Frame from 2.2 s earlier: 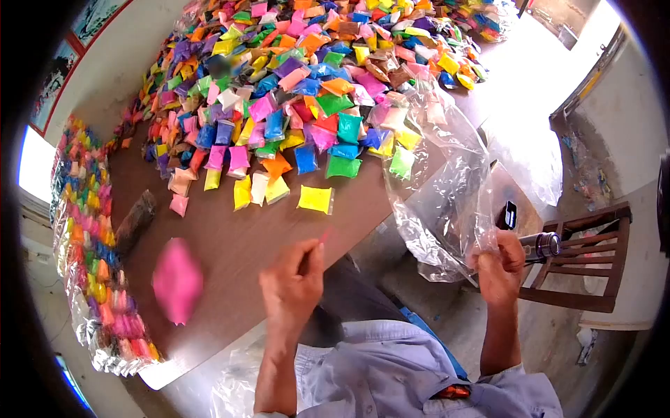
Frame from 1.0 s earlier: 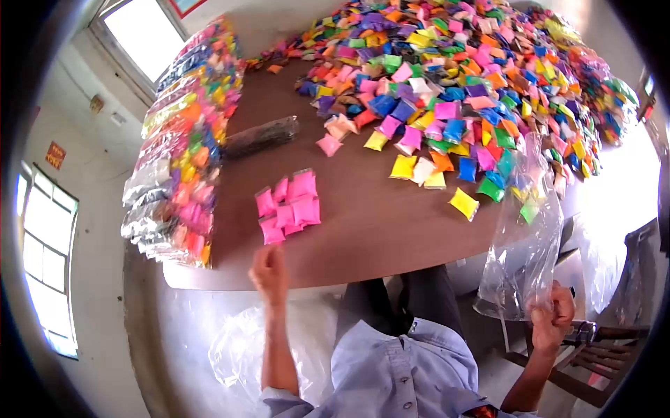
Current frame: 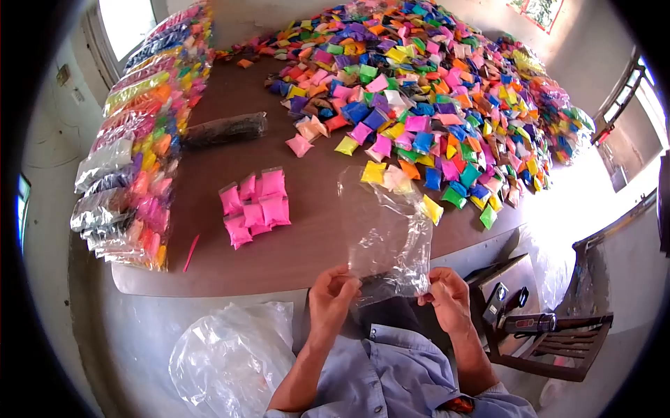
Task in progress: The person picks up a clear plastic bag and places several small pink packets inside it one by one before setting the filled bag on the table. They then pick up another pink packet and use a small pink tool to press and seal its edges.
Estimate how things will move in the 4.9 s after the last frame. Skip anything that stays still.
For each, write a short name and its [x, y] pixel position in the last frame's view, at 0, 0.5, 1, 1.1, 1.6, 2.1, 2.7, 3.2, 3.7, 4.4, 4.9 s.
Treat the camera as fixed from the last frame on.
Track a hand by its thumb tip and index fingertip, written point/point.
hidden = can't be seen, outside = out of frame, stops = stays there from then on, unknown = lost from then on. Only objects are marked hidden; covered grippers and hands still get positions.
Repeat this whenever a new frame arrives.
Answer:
clear plastic bag: [385, 232] [368, 246] [364, 244] [365, 245] [382, 239] [387, 233] [385, 233] [391, 235] stops
thin pink tool: [192, 253] [192, 253] [192, 253] [192, 253] [192, 253] [192, 253] [195, 247] [205, 268] [239, 268] [350, 247] [342, 233]
left hand: [354, 280]/[347, 267] [338, 288]/[331, 277] [334, 288]/[326, 281] [330, 282]/[326, 276] [358, 264]/[351, 249] [351, 281]/[348, 265] [192, 259]/[188, 253] [199, 278]/[198, 277] [235, 281]/[231, 280] [343, 255]/[344, 249] [337, 241]/[336, 244]
right hand: [430, 285]/[426, 277] [406, 287]/[399, 289] [412, 285]/[407, 283] [415, 284]/[410, 283] [444, 274]/[443, 269] [363, 250]/[363, 231] [366, 254]/[365, 234] [361, 260]/[367, 236] stops

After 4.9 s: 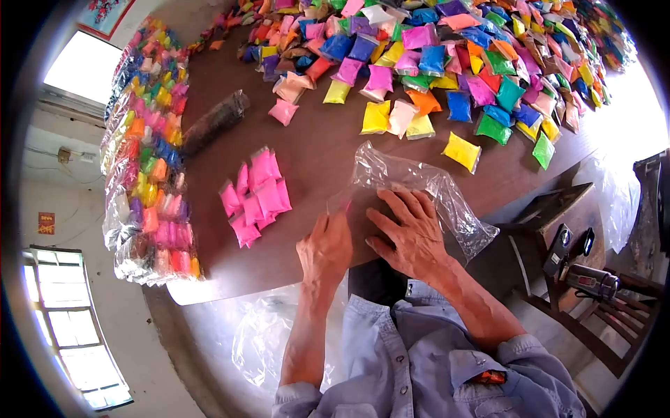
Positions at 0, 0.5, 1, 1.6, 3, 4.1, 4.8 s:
clear plastic bag: [410, 199] [411, 200] [411, 199] [410, 199] [431, 184] [404, 232] [400, 247]
thin pink tool: [347, 209] [364, 215] [351, 211] [333, 229] [219, 263] [221, 270] [221, 270]
left hand: [342, 220]/[342, 224] [356, 226]/[354, 230] [348, 223]/[347, 228] [329, 243]/[329, 244] [225, 270]/[213, 262] [394, 273]/[399, 273] [397, 289]/[391, 278]
right hand: [377, 239]/[373, 212] [376, 240]/[372, 215] [375, 240]/[371, 216] [376, 240]/[373, 217] [476, 201]/[489, 172] [428, 232]/[428, 222] [452, 198]/[444, 196]

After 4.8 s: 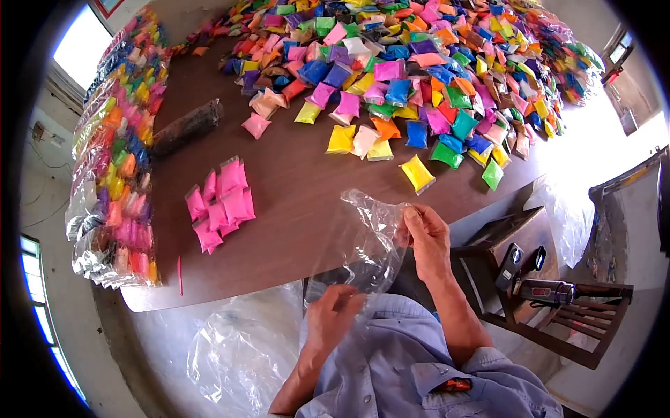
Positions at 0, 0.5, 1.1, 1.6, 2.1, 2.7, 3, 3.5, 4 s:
clear plastic bag: [358, 256] [353, 275] [355, 248] [331, 216] [306, 174] [311, 187] stops
small pink packet: [237, 205] [237, 205] [237, 205] [237, 205] [237, 205] [237, 205] [237, 205] [272, 220] [330, 235]
left hand: [356, 297]/[349, 287] [349, 227]/[357, 237] [393, 314]/[393, 304] [374, 311]/[370, 289] [349, 241]/[334, 215] [263, 212]/[248, 200] [233, 202]/[222, 188] [264, 225]/[255, 215] [325, 241]/[315, 231]
right hand: [407, 211]/[400, 210] [382, 235]/[378, 230] [380, 171]/[374, 185] [352, 123]/[344, 136] [313, 131]/[315, 131] [323, 168]/[333, 160] stops

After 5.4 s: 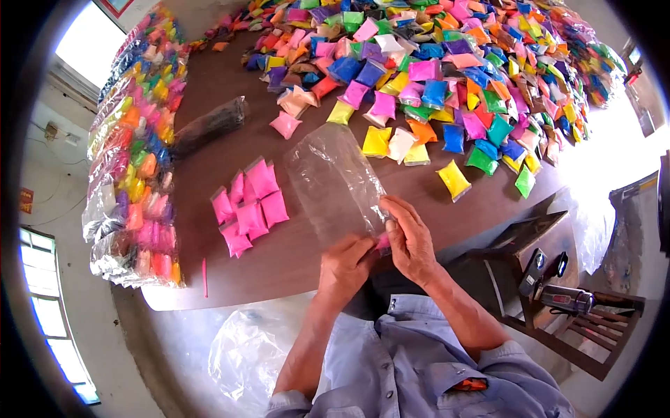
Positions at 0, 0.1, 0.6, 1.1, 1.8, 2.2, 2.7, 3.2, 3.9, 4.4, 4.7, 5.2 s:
clear plastic bag: [338, 191] [339, 193] [341, 206] [338, 206] [334, 208] [333, 208] [332, 208] [331, 201] stops
thin pink tool: [204, 277] [204, 277] [204, 277] [204, 277] [204, 277] [204, 277] [204, 277] [204, 277] [204, 277] [203, 273] [202, 274] [221, 282]
small pink packet: [250, 218] [250, 218] [250, 218] [252, 221] [280, 240] [289, 238] [296, 237] [290, 251] [297, 277] stops
left hand: [371, 252]/[372, 241] [373, 252]/[374, 240] [239, 218]/[233, 213] [250, 231]/[240, 215] [270, 251]/[263, 243] [278, 248]/[269, 238] [285, 249]/[277, 239] [281, 263]/[270, 256] [290, 305]/[279, 299] [204, 282]/[202, 281] [200, 283]/[201, 284] [223, 295]/[224, 294]
right hand: [392, 222]/[384, 202] [392, 221]/[384, 202] [390, 223]/[385, 203] [390, 225]/[384, 205] [391, 224]/[384, 206] [390, 224]/[384, 206] [390, 225]/[383, 206] [402, 226]/[400, 209] [294, 289]/[293, 271] [295, 289]/[288, 276] stops

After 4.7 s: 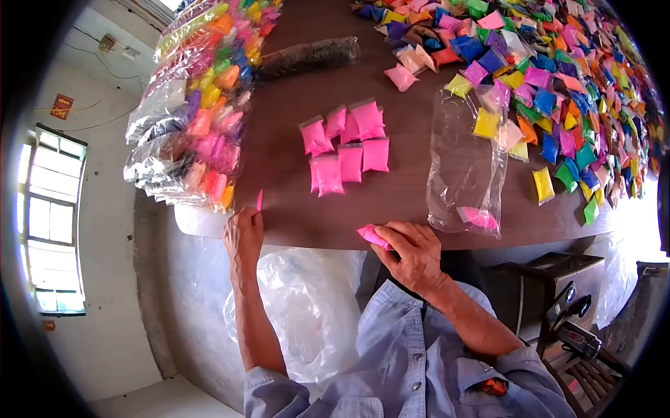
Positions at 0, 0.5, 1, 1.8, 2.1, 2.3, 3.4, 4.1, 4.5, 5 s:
thin pink tool: [260, 205] [288, 217] [359, 245] [320, 241] [295, 241] [269, 243] [372, 247] [346, 230] [340, 233] [295, 212]
small pink packet: [375, 236] [375, 237] [376, 238] [376, 239] [378, 240] [377, 240] [377, 237] [375, 238] [376, 234] [393, 241]
left hand: [255, 214]/[255, 215] [286, 232]/[287, 231] [356, 254]/[356, 254] [319, 255]/[317, 257] [299, 253]/[298, 255] [274, 254]/[274, 257] [366, 258]/[365, 257] [345, 242]/[343, 246] [340, 245]/[339, 245] [299, 220]/[295, 205]
right hand: [378, 245]/[379, 230] [380, 245]/[383, 231] [382, 246]/[383, 232] [382, 246]/[382, 232] [381, 247]/[382, 234] [380, 246]/[381, 234] [381, 243]/[386, 234] [390, 232]/[390, 223] [390, 225]/[391, 219] [406, 248]/[407, 235]

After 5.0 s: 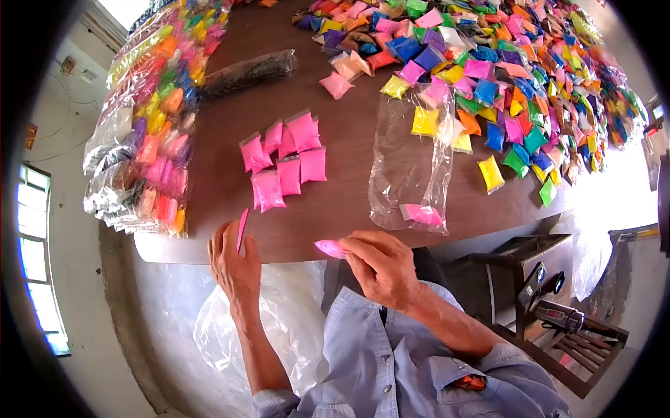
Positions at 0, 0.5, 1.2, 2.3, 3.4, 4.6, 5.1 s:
clear plastic bag: [412, 157] [412, 157] [398, 151] [401, 163] [394, 154] [398, 162] [398, 161]
small pink packet: [333, 249] [366, 234] [424, 197] [429, 202] stops
small pink packet: [268, 190] [268, 190] [268, 190] [273, 191] [417, 189] [426, 189] [426, 189]
small pink packet: [312, 165] [312, 165] [312, 165] [312, 165] [312, 165] [315, 160] [329, 178]
left hand: [245, 238]/[239, 223] [364, 247]/[362, 227] [404, 204]/[402, 189] [292, 186]/[285, 173] [396, 195]/[401, 184] [336, 180]/[334, 165] [334, 187]/[326, 158]
right hand: [348, 254]/[345, 242] [430, 242]/[437, 222] [430, 230]/[449, 187] [432, 226]/[445, 195] [423, 227]/[444, 179] stops

